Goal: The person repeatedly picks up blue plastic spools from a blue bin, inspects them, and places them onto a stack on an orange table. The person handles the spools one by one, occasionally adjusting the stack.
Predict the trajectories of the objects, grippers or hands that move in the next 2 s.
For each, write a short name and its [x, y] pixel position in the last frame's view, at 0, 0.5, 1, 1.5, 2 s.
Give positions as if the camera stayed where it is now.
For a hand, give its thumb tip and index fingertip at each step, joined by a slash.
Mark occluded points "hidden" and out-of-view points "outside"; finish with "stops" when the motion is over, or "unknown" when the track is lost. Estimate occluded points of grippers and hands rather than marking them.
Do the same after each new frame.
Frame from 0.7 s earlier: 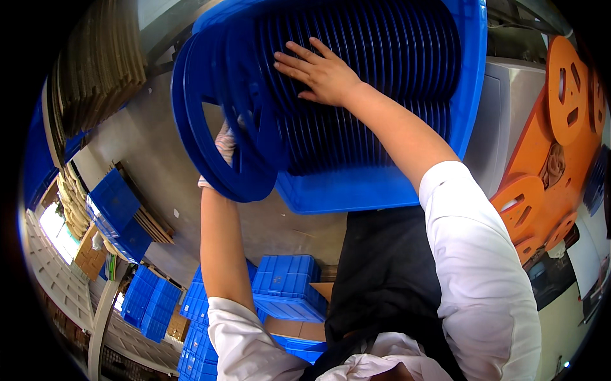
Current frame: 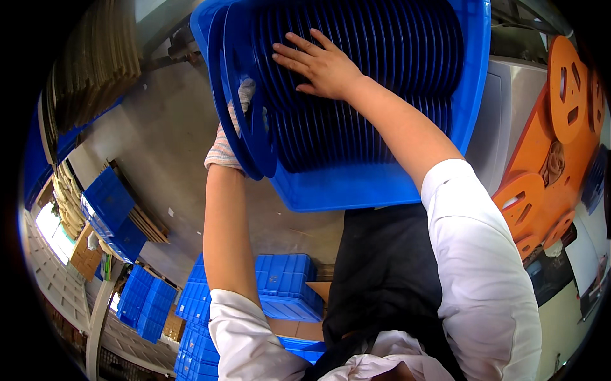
left hand: [246, 83]/[259, 94] [236, 89]/[250, 92] [291, 79]/[257, 55] [266, 80]/[238, 56] [235, 75]/[208, 64]

